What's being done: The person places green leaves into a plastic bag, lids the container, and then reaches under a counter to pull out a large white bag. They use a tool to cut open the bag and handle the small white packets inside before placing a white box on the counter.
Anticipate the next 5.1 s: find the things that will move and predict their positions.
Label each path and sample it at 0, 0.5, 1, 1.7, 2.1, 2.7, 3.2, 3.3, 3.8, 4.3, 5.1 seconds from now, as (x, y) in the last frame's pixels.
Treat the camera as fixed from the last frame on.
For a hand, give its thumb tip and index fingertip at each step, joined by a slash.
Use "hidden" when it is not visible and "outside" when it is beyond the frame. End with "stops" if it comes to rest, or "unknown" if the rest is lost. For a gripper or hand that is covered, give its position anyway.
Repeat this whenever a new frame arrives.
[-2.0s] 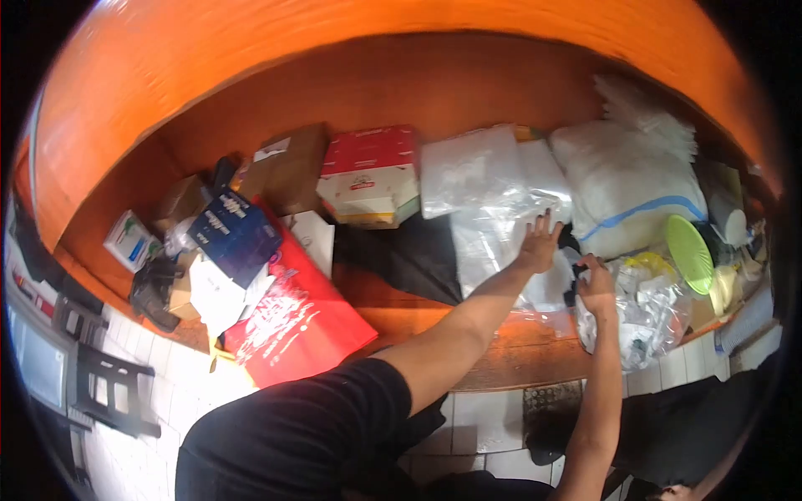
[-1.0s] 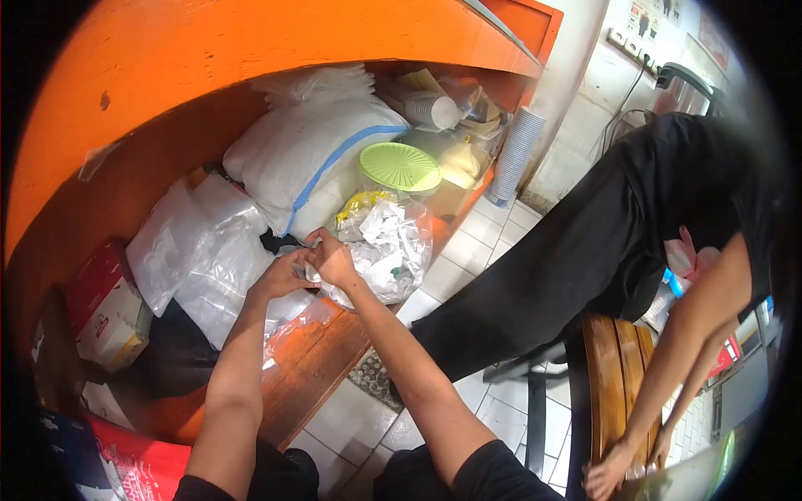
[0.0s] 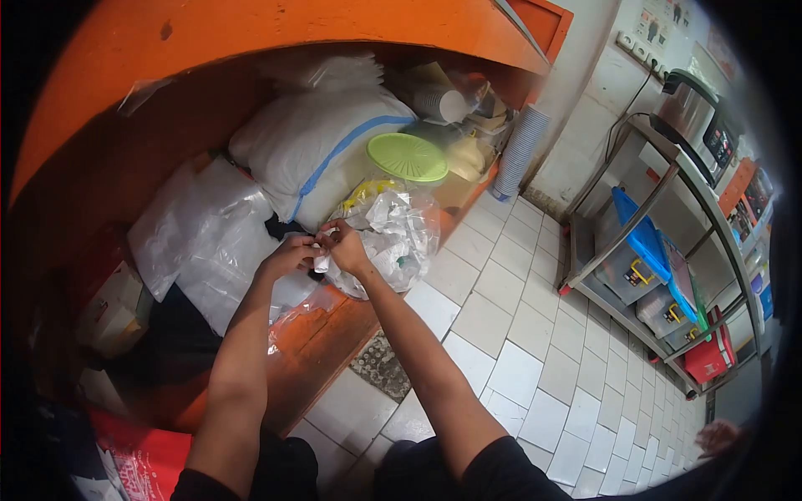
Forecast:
small white paper slip: (322, 259) (326, 247) (315, 238) (334, 224) (328, 221) (320, 216) (300, 222) (298, 224) (319, 231) (339, 234) (327, 255)
left hand: (323, 251)/(324, 251) (320, 251)/(324, 238) (302, 225)/(293, 207) (325, 237)/(323, 231) (350, 248)/(345, 243) (325, 242)/(310, 225) (300, 238)/(292, 229) (298, 243)/(292, 235) (318, 246)/(307, 247) (336, 247)/(323, 247) (327, 252)/(326, 260)
right hand: (321, 236)/(324, 230) (332, 231)/(332, 228) (324, 226)/(322, 225) (342, 226)/(349, 209) (349, 219)/(354, 203) (329, 235)/(309, 197) (306, 236)/(302, 213) (298, 238)/(295, 216) (307, 241)/(320, 221) (338, 241)/(348, 219) (319, 241)/(330, 231)

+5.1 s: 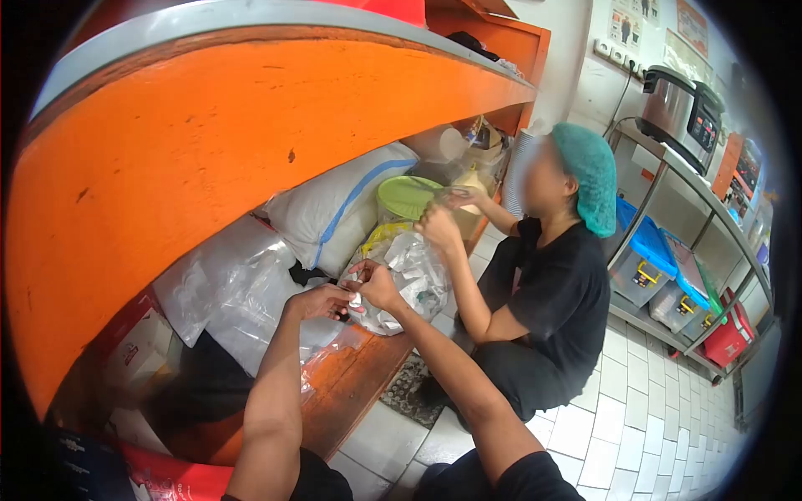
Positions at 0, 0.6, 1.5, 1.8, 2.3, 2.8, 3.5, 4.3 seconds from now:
small white paper slip: (353, 297) (334, 297) (331, 318) (333, 321) stops
left hand: (353, 293)/(352, 301) (332, 301)/(332, 308) (328, 321)/(327, 326) (330, 322)/(327, 328) (329, 323)/(328, 329) (328, 323)/(327, 328) stops
right hand: (345, 284)/(353, 274) (335, 296)/(336, 285) (333, 320)/(332, 307) (332, 322)/(332, 308) (330, 323)/(329, 309) (332, 323)/(330, 309) (331, 323)/(332, 309) (332, 318)/(340, 295)

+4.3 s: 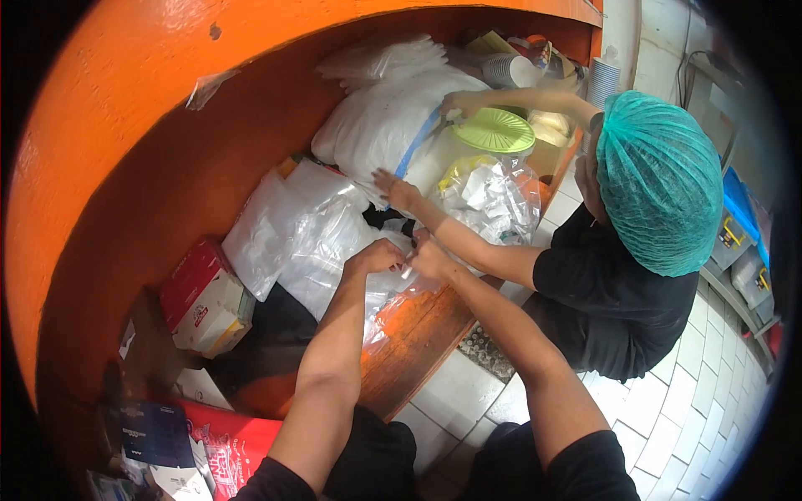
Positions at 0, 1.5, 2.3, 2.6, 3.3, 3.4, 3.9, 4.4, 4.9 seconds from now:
left hand: (403, 260)/(404, 266) (462, 272)/(477, 257) (449, 266)/(468, 251) (449, 262)/(470, 248) (441, 243)/(456, 227) (429, 232)/(439, 212) (408, 434)/(572, 372) (506, 475)/(624, 389) outside/(608, 449)
right hand: (408, 261)/(416, 237) (424, 276)/(431, 257) unknown

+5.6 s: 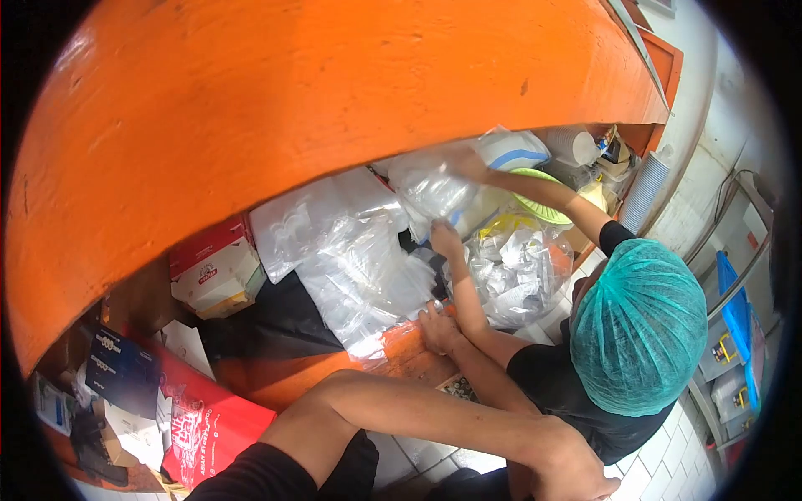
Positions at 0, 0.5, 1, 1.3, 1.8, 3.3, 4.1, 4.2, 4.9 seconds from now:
left hand: outside/(590, 500) outside/(593, 499) outside/(592, 497) outside/(596, 494) outside/(596, 490) (523, 447)/(551, 416) (528, 487)/(563, 467) (525, 477)/(565, 451) (544, 464)/(574, 426)
right hand: (425, 334)/(426, 317) (429, 331)/(425, 317) (426, 328)/(424, 314) (425, 330)/(425, 315) (425, 331)/(423, 312) (429, 329)/(428, 307) (419, 339)/(411, 321) (417, 337)/(409, 320) (391, 308)/(390, 293)

